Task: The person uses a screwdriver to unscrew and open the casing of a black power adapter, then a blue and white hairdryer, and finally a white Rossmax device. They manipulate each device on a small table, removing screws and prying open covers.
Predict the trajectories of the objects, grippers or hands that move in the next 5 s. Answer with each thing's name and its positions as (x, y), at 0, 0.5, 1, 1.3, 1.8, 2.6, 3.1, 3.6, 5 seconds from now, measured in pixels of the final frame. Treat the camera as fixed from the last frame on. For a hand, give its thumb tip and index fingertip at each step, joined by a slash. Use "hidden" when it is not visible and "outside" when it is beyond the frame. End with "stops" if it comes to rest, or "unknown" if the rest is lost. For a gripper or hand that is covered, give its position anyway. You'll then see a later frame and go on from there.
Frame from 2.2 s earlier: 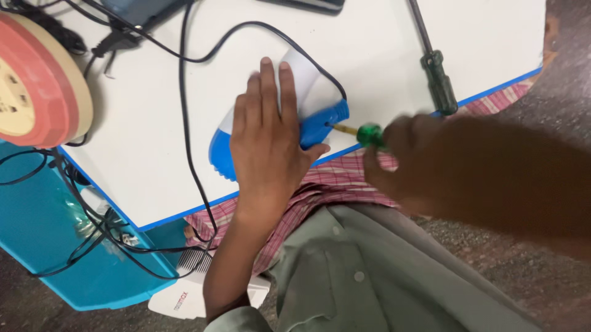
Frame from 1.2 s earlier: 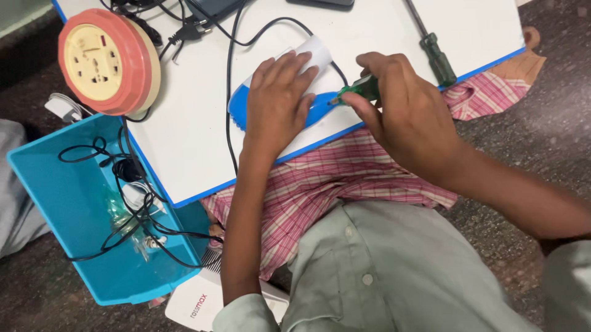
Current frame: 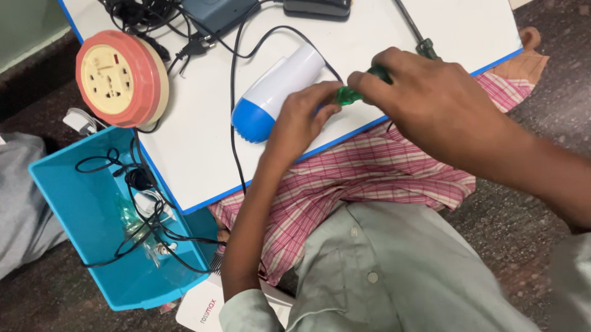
blue and white hairdryer: (277, 92) (262, 92) (272, 98) (271, 97) (272, 99) (264, 101) (267, 110) (263, 112) (258, 110)
green screwdriver with yellow shaft: (353, 92) (350, 92) (355, 116) (338, 108) (331, 109) (364, 131) (367, 144) (346, 152) (318, 111)
left hand: (339, 105)/(340, 81) (324, 97)/(327, 71) (295, 133)/(251, 61) (293, 135)/(249, 64) (293, 134)/(252, 63) (277, 101)/(284, 88) (293, 133)/(278, 124) (293, 129)/(277, 121) (293, 140)/(272, 124)
right hand: (384, 97)/(359, 74) (383, 111)/(355, 91) (376, 143)/(369, 120) (374, 138)/(350, 109) (391, 130)/(351, 105) (395, 158)/(372, 124) (395, 173)/(385, 151) (370, 186)/(363, 155) (367, 122)/(349, 98)

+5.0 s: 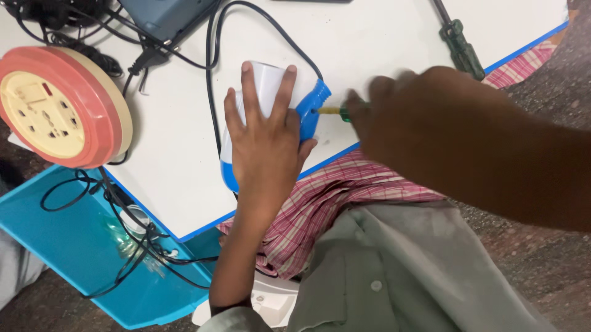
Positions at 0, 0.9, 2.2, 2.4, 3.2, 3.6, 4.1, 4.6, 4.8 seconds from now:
blue and white hairdryer: (268, 111) (265, 114) (264, 124) (266, 124) (266, 122) (266, 123) (265, 120) (289, 106) (299, 118)
green screwdriver with yellow shaft: (346, 113) (363, 131) (402, 119) (382, 147) (382, 144) (367, 130) (357, 129) (387, 97) (406, 100)
left hand: (313, 143)/(286, 127) (319, 141)/(287, 130) (316, 152)/(290, 125) (317, 151)/(291, 124) (320, 149)/(293, 123) (322, 145)/(293, 120) (319, 149)/(292, 123) (334, 135)/(313, 110) (307, 106)/(286, 80)
right hand: (411, 126)/(386, 95) (391, 151)/(373, 119) (411, 142)/(389, 111) (388, 163)/(375, 131) (413, 174)/(363, 139) (395, 160)/(353, 124) (383, 160)/(367, 137) (408, 123)/(384, 90) (410, 116)/(390, 86)

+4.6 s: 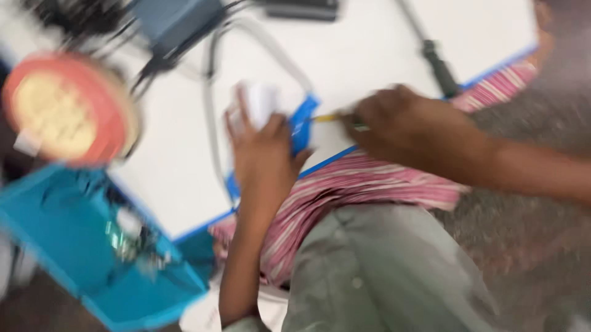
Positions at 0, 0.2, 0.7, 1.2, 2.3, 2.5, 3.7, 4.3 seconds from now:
blue and white hairdryer: (265, 124) (274, 138) (239, 134) (220, 131) (221, 129) (239, 111) (241, 100) (247, 102)
green screwdriver with yellow shaft: (355, 120) (373, 122) (327, 163) (322, 176) (277, 164) (286, 155) (307, 120) (341, 168)
left hand: (308, 152)/(288, 128) (281, 126)/(260, 102) (270, 177)/(199, 162) (249, 170)/(188, 154) (247, 146)/(180, 128) (255, 123)/(197, 106) (258, 120)/(198, 96) (267, 130)/(205, 106)
right hand: (374, 144)/(352, 114) (377, 137)/(358, 109) (344, 173)/(327, 155) (340, 188)/(325, 175) (311, 179)/(295, 164) (315, 162)/(286, 148) (338, 114)/(314, 112) (357, 179)/(344, 162)

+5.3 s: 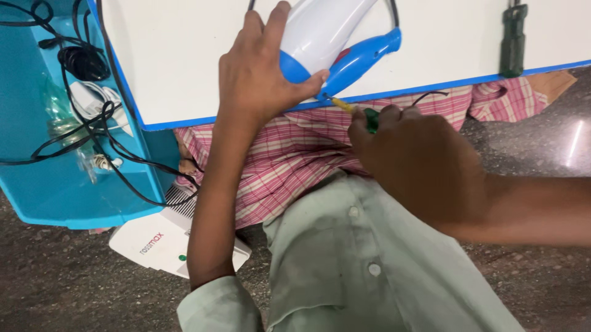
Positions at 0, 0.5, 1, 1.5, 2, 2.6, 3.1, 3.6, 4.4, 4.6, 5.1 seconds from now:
blue and white hairdryer: (319, 39) (328, 44) (338, 42) (331, 44) (329, 42) (331, 45) (332, 46) (335, 42) (309, 34) (270, 62) (38, 46)
green screwdriver with yellow shaft: (369, 118) (375, 102) (415, 146) (400, 137) (377, 120) (377, 117) (372, 79) (442, 141) (395, 138) (404, 139) (402, 138)
left hand: (322, 76)/outside (331, 65)/(299, 18) (334, 80)/outside (331, 77)/outside (334, 74)/outside (338, 65)/(299, 11) (339, 57)/(303, 18) (335, 86)/(286, 20) (314, 90)/(266, 28) (267, 107)/(205, 58) (103, 124)/outside
right hand: (387, 145)/(364, 112) (399, 119)/(394, 108) (424, 165)/(419, 137) (413, 157)/(396, 129) (413, 146)/(402, 124) (396, 146)/(383, 114) (404, 102)/(366, 93) (428, 144)/(447, 123) (392, 153)/(404, 129) (400, 151)/(410, 126) (401, 155)/(412, 130)

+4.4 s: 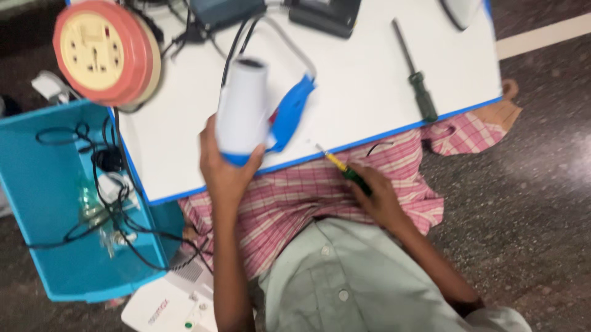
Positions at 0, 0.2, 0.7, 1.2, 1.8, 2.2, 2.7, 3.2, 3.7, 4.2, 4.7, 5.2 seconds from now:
blue and white hairdryer: (248, 113) (215, 135) (77, 150) (92, 149) (76, 200) (41, 291) (44, 278) (60, 250) (112, 147) (188, 58) (199, 104) (199, 104)
green screwdriver with yellow shaft: (348, 172) (355, 171) (349, 171) (359, 161) (362, 155) (357, 149) (360, 150) (360, 149) (349, 149) (346, 149) (348, 144) (331, 143)
left hand: (262, 147)/(217, 115) (219, 164)/(163, 140) (109, 191)/(30, 182) (102, 188)/(61, 166) (105, 236)/(61, 223) (94, 322)/(44, 313) (101, 311)/(54, 287) (115, 263)/(66, 268) (180, 150)/(113, 178) (193, 80)/(176, 59) (222, 137)/(190, 117) (180, 331)/(197, 312)
right hand: (351, 185)/(351, 163) (356, 182)/(356, 160) (354, 185)/(353, 162) (359, 175)/(360, 151) (363, 166)/(364, 143) (359, 161)/(358, 138) (360, 160)/(359, 137) (361, 159)/(359, 135) (350, 157)/(350, 134) (343, 158)/(347, 138) (346, 154)/(349, 135) (336, 155)/(334, 133)

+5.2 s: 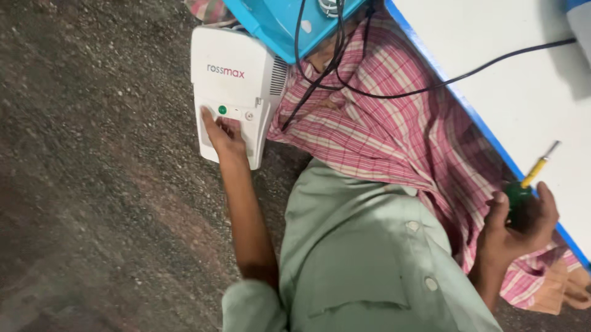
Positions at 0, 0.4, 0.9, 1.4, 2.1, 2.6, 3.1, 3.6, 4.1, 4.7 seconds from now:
blue and white hairdryer: (582, 23) (582, 23) (582, 23) (582, 23) (582, 23) outside outside outside stops
green screwdriver with yellow shaft: (520, 192) (509, 190) (526, 185) (518, 185) (510, 179) outside outside outside outside (586, 308)
white Rossmax device: (233, 95) (235, 116) (242, 98) (221, 85) (312, 191) (381, 229) (372, 198) outside hidden outside
left hand: (203, 112)/(219, 116) (215, 110)/(225, 115) (231, 139)/(203, 164) (201, 131)/(181, 134) (380, 185)/(450, 187) (359, 224)/(398, 242) (347, 203)/(395, 210) (573, 331)/outside unknown
right hand: (503, 200)/(539, 191) (492, 193)/(523, 186) (507, 189)/(539, 180) (506, 188)/(537, 181) (494, 199)/(526, 174) (560, 65)/outside (560, 46)/outside outside outside (587, 288)/(583, 291)

